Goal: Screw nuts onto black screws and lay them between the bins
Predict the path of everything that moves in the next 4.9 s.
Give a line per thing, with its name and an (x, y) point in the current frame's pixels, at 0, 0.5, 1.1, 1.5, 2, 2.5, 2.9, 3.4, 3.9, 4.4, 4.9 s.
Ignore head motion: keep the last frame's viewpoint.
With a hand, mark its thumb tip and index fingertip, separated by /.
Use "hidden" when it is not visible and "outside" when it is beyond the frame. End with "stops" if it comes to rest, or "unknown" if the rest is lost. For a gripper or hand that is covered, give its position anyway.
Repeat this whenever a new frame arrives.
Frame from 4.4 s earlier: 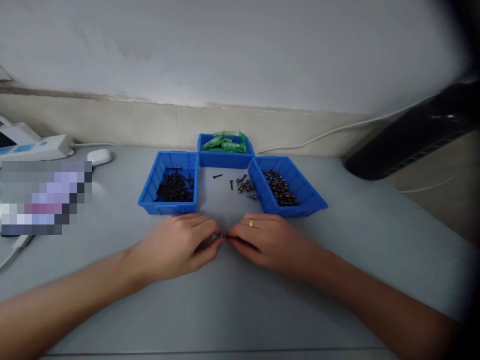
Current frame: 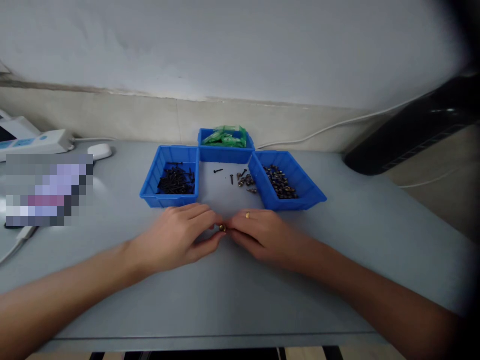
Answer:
left hand: (219, 234)/(221, 229) (218, 236)/(215, 237) (218, 232)/(211, 236) (218, 233)/(214, 235) (219, 235)/(216, 234) (218, 232)/(216, 231) (217, 233)/(210, 236) (218, 233)/(212, 235) (218, 232)/(213, 232) (221, 235)/(222, 230) (220, 239)/(220, 231)
right hand: (230, 233)/(230, 239) (231, 232)/(227, 230) (231, 226)/(229, 231) (231, 230)/(229, 235) (230, 231)/(231, 236) (230, 230)/(230, 234) (231, 229)/(228, 232) (230, 228)/(225, 229) (231, 226)/(226, 227) (227, 231)/(226, 237) (228, 234)/(228, 240)

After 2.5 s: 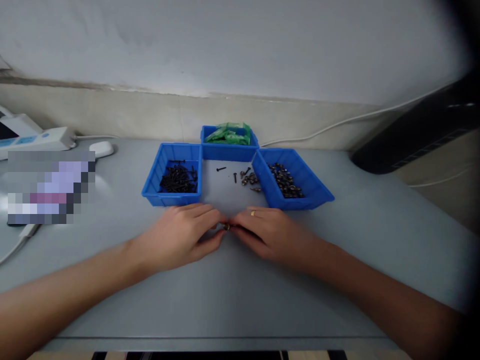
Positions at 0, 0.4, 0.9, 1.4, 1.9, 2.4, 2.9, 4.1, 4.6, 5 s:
black screw: (229, 226) (226, 226) (227, 226) (226, 225) (230, 230) (230, 230) (239, 216) hidden (242, 183) (242, 183)
metal nut: (227, 226) (223, 226) (224, 225) (223, 224) (227, 230) (227, 230) (235, 217) hidden (240, 187) (240, 187)
left hand: (222, 231)/(219, 230) (221, 232)/(214, 235) (221, 233)/(215, 235) (222, 231)/(216, 231) (224, 235)/(225, 229) (224, 238)/(224, 230) (220, 230)/(219, 231) (210, 211)/(210, 206) (215, 227)/(218, 224) (222, 232)/(217, 231)
right hand: (234, 229)/(233, 233) (235, 228)/(231, 231) (234, 228)/(229, 228) (235, 225)/(230, 226) (231, 231)/(229, 236) (232, 234)/(232, 240) (247, 219)/(241, 224) (247, 205)/(234, 196) (247, 210)/(230, 212) (238, 224)/(220, 215)

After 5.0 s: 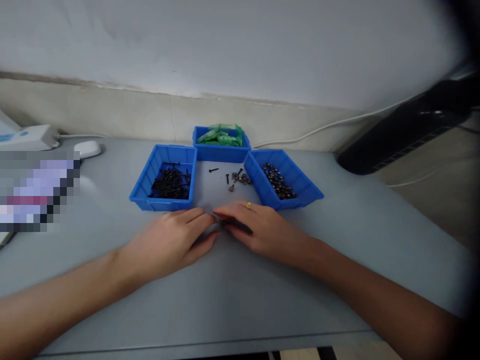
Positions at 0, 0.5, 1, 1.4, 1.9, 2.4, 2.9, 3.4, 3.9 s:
metal nut: (223, 222) (225, 228) (220, 228) (223, 233) (223, 230) stops
left hand: (214, 234)/(209, 233) (213, 236)/(216, 233) (214, 236)/(209, 244) (213, 238)/(210, 247) (212, 237)/(209, 245) (212, 235)/(210, 239) (208, 233)/(203, 237) (213, 234)/(205, 244) (212, 234)/(204, 243)
right hand: (230, 225)/(212, 216) (228, 231)/(209, 220) (223, 233)/(217, 230) (225, 239)/(224, 238) (225, 238)/(221, 237) (223, 233)/(223, 234) (224, 232)/(223, 234) (226, 236)/(224, 234) (226, 236)/(223, 233)

